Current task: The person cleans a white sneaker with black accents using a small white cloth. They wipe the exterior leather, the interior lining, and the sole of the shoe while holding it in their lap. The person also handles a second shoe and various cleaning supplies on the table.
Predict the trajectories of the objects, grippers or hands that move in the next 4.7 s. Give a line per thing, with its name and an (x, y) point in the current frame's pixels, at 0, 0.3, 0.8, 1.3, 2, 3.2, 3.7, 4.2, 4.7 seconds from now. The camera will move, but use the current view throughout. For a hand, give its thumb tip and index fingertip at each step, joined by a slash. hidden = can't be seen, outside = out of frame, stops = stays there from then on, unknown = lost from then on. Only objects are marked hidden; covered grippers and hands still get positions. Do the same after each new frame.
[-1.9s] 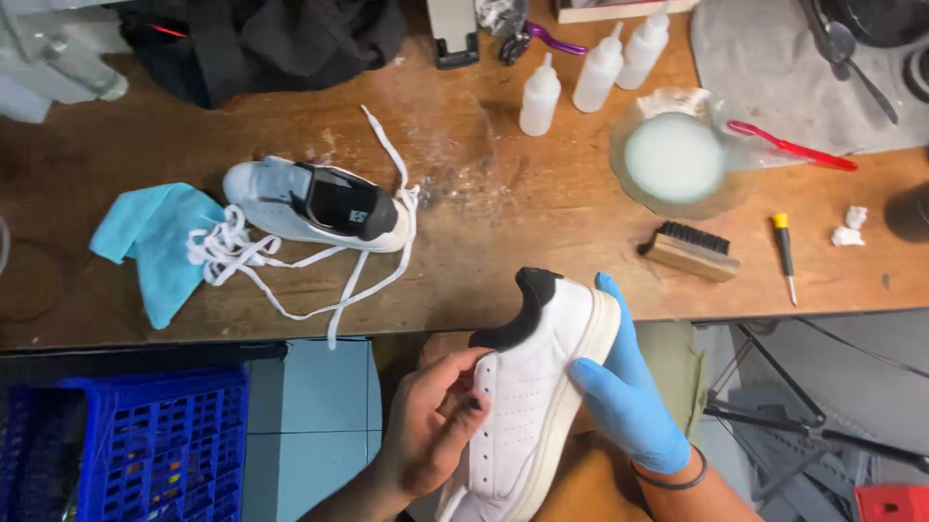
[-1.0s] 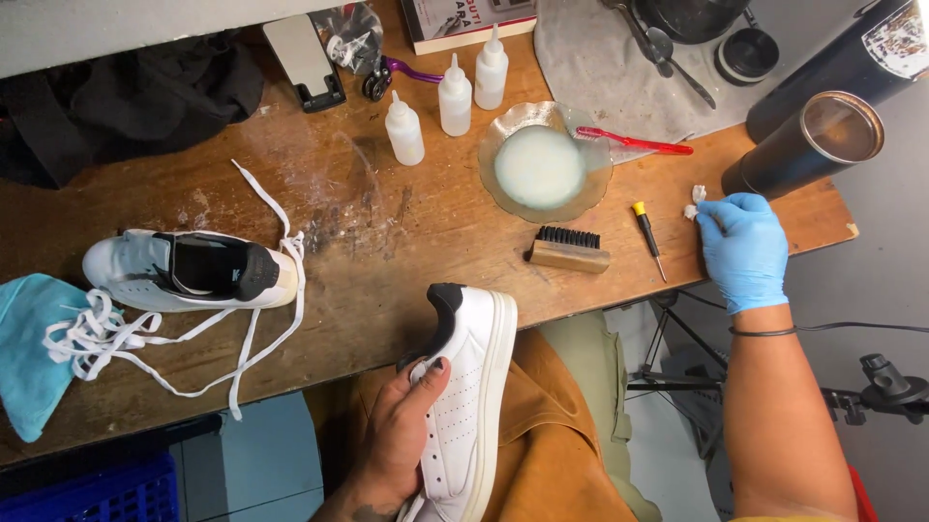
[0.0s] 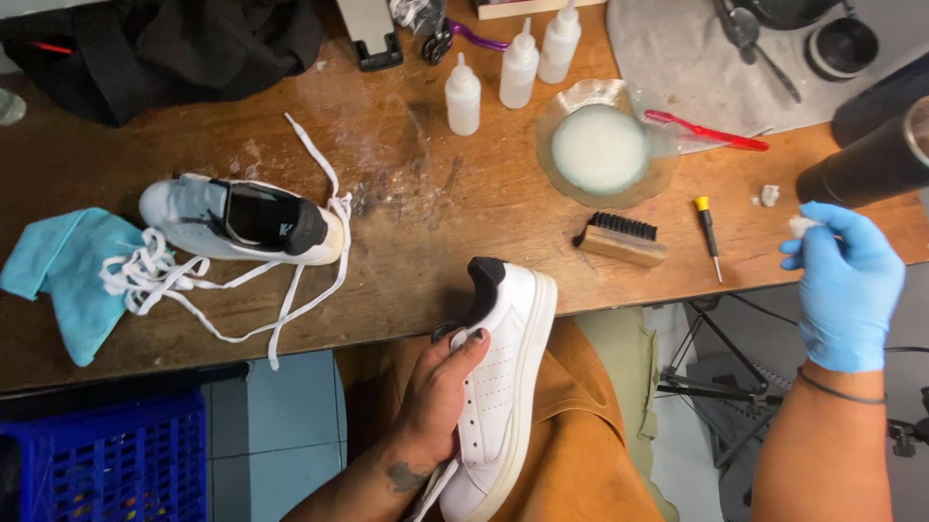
white sneaker with black heel: (501, 380) (508, 385) (511, 391) (513, 395) (516, 394) (519, 393) stops
small crumpled white cotton wad: (801, 226) (657, 318) (522, 367) (533, 374) (524, 398) (525, 396) (567, 384) (526, 389) (563, 379)
left hand: (481, 336)/(502, 331) (484, 344)/(487, 373) (497, 352)/(513, 360) (499, 357)/(522, 362) (504, 367)/(501, 406) (507, 361)/(516, 391) (504, 362)/(514, 385) (489, 360)/(482, 401) (494, 363)/(488, 406)
right hand: (805, 228)/(802, 214) (653, 325)/(664, 320) (536, 372)/(529, 358) (547, 366)/(542, 365) (541, 395)/(536, 386) (554, 386)/(537, 381) (570, 390)/(575, 379) (535, 389)/(535, 380) (573, 380)/(572, 379)

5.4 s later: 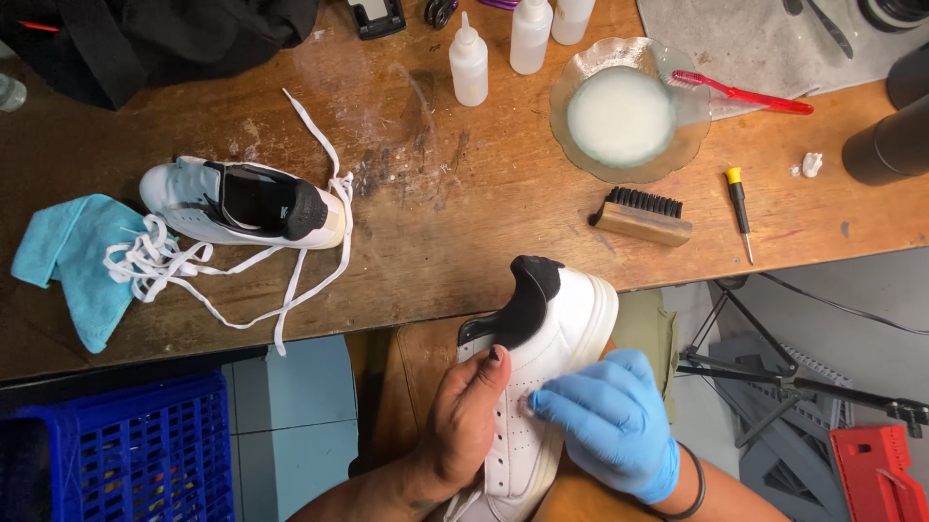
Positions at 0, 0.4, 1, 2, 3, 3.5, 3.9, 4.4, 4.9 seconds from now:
white sneaker with black heel: (528, 384) (533, 386) (531, 385) (534, 389) (486, 381) (475, 375) (468, 372) (461, 368) (475, 393)
small crumpled white cotton wad: (530, 403) (579, 341) (530, 404) (684, 352) (749, 306) (845, 187) (821, 157) stops
left hand: (498, 351)/(499, 396) (496, 352)/(487, 398) (501, 353)/(507, 400) (521, 419)/(520, 397) (475, 467)/(465, 453) unknown
right hand: (554, 392)/(541, 386) (609, 343)/(594, 343) (542, 389)/(549, 388) (684, 347)/(681, 371) (752, 302)/(738, 315) (850, 191)/(837, 194) (868, 219)/(857, 192) (868, 194)/(866, 159) (470, 449)/(506, 330)

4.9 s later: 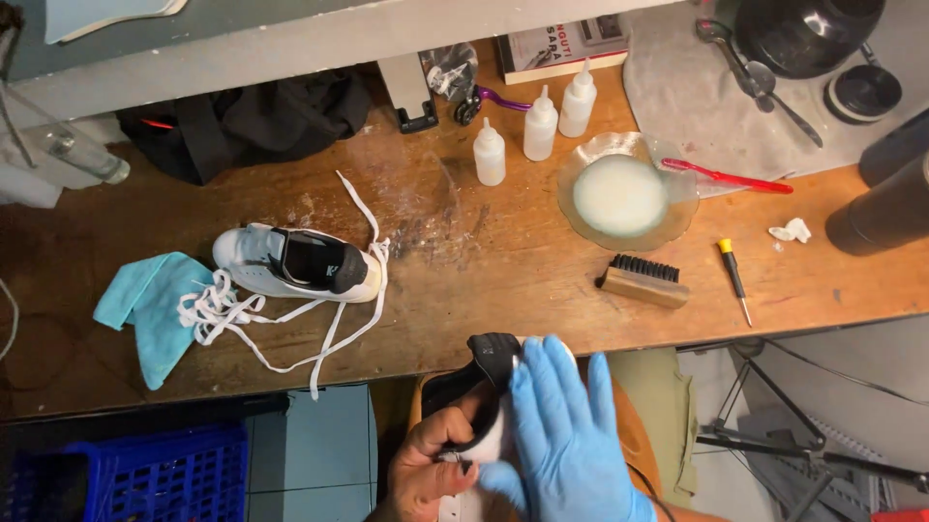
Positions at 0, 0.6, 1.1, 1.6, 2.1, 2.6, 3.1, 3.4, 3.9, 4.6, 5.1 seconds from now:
white sneaker with black heel: (486, 428) (434, 424) (220, 431) (143, 350) (173, 333) stops
white sneaker with black heel: (298, 264) (298, 264) (298, 264) (298, 264) (298, 264) (285, 265) (285, 264) (278, 264) (167, 245) stops
white square cotton pad: hidden outside outside outside outside outside outside outside (471, 243) (499, 280) (502, 283)
left hand: (466, 468)/(459, 461) (394, 465)/(391, 462) (177, 434)/(167, 393) (101, 318)/(85, 295) (224, 264)/(208, 246) (327, 281)/(333, 270) (335, 279)/(338, 267) (330, 274)/(336, 264) (409, 242)/(441, 229) (469, 272)/(478, 279) (476, 286)/(485, 285)
right hand: (480, 481)/(514, 370) (338, 453)/(327, 433) (531, 344)/(517, 377) (590, 301)/(593, 310) (607, 307)/(593, 300) outside outside outside (524, 207)/(505, 211) (511, 242)/(497, 245) (516, 246)/(502, 247)

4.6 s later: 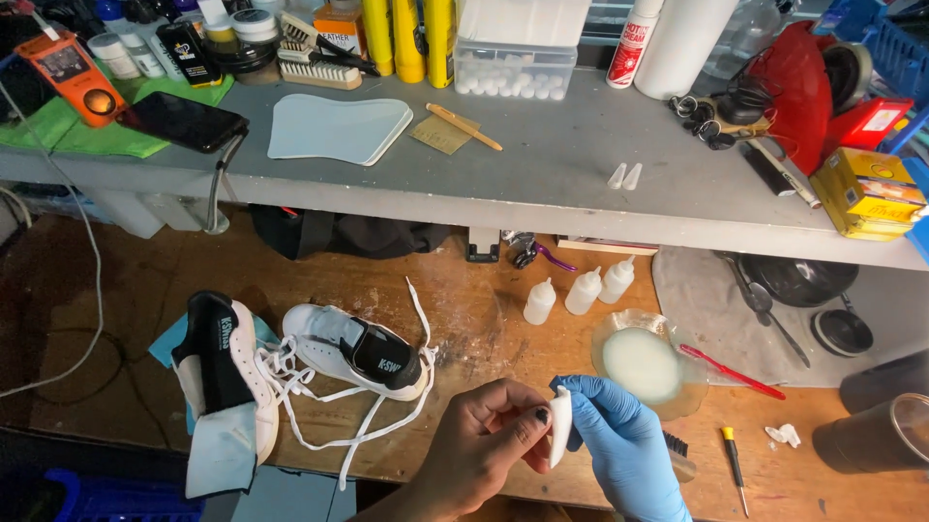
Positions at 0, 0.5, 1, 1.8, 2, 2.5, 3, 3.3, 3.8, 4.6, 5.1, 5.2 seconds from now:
white square cotton pad: (560, 426) (561, 429) (559, 432) (550, 410) (529, 381) (558, 162) (551, 168) stops
thin white cotton pad layer: hidden hidden hidden (576, 406) (587, 398) (620, 418) (612, 424) (572, 433) (564, 445) (559, 438) (563, 429) (561, 430)
left hand: (549, 418)/(551, 424) (550, 430)/(553, 429) (550, 426)/(556, 424) (542, 415)/(539, 408) (517, 391)/(516, 386) (541, 146)/(544, 152) (594, 405)/(602, 383) (561, 431)/(562, 419) (537, 435)/(550, 435) (555, 445)/(557, 425) stops
right hand: (568, 393)/(553, 390) (570, 397)/(556, 393) (563, 400)/(549, 399) (587, 400)/(560, 377) (615, 400)/(592, 384) (636, 410)/(631, 387) (632, 415)/(629, 412) (591, 426)/(591, 416) (586, 443)/(574, 422) (568, 448)/(562, 433) (574, 444)/(574, 420) (581, 441)/(573, 421)

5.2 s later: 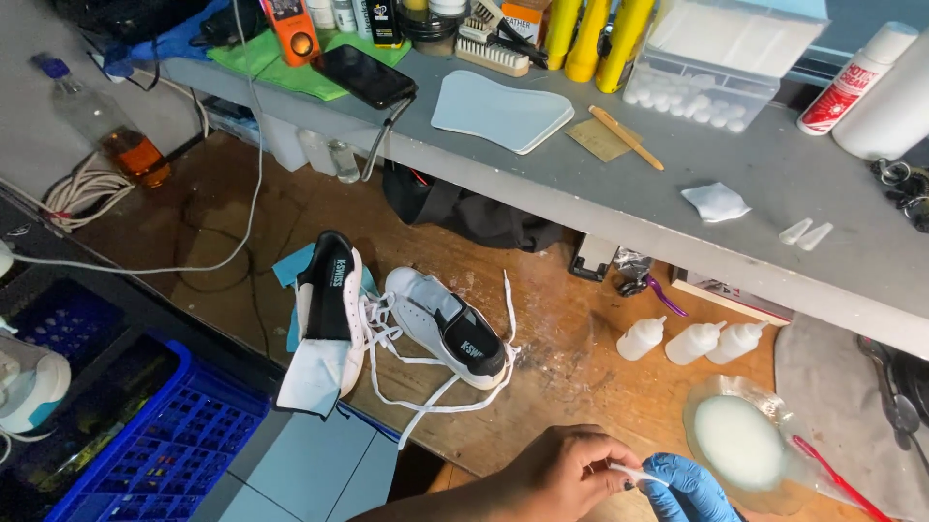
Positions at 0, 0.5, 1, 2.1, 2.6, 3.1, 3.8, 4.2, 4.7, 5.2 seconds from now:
thin white cotton pad layer: (637, 474) (629, 471) (636, 485) (626, 476) hidden hidden (632, 471) (633, 477) (636, 491) (621, 489)
left hand: (628, 481)/(636, 466) (621, 483)/(624, 472) (626, 494)/(632, 481) (620, 479)/(622, 470) (610, 474)/(621, 471) (634, 470)/(624, 466) (624, 467)/(639, 464) (619, 470)/(623, 472) (629, 494)/(632, 480) (612, 484)/(617, 481)
right hand: (651, 494)/(648, 469) (647, 482)/(647, 467) (642, 481)/(641, 473) (616, 484)/(634, 464) unknown

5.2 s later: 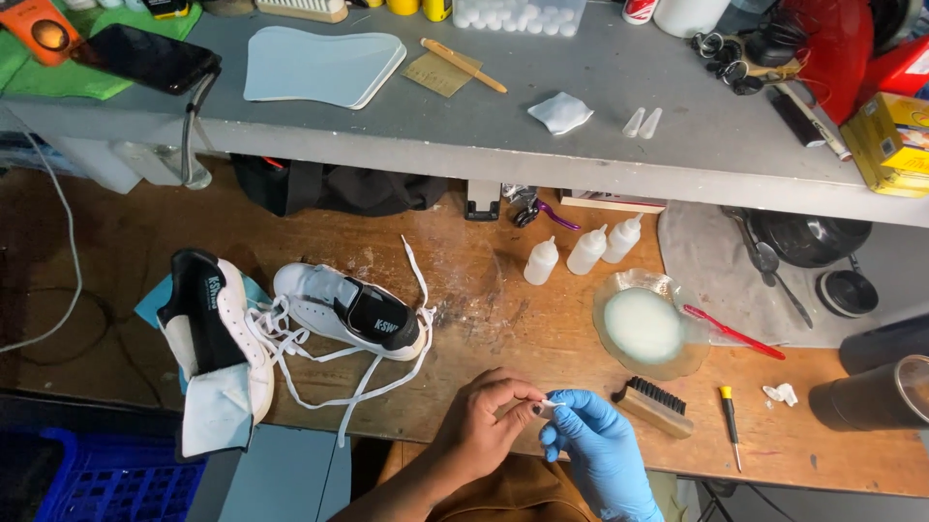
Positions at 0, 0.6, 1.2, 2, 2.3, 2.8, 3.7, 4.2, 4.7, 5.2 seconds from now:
white sneaker with black heel: (350, 310) (351, 310) (362, 323) (432, 431) (479, 421) (587, 431) outside outside outside outside
thin white cotton pad layer: (552, 403) (548, 418) (511, 412) (480, 345) (549, 356) (665, 404) hidden hidden hidden outside
left hand: (539, 403)/(544, 398) (376, 351)/(371, 352) (376, 370)/(375, 348) (368, 372)/(402, 353) (458, 378)/(444, 411) (613, 512)/(599, 444) (451, 436)/(456, 412) outside/(635, 468) (542, 517)/outside outside/(507, 505)
right hand: (557, 408)/(551, 401) (550, 425)/(547, 414) (507, 419)/(506, 418) (476, 351)/(472, 351) (547, 357)/(544, 353) (661, 400)/(658, 403) (847, 505)/(838, 509) outside outside outside

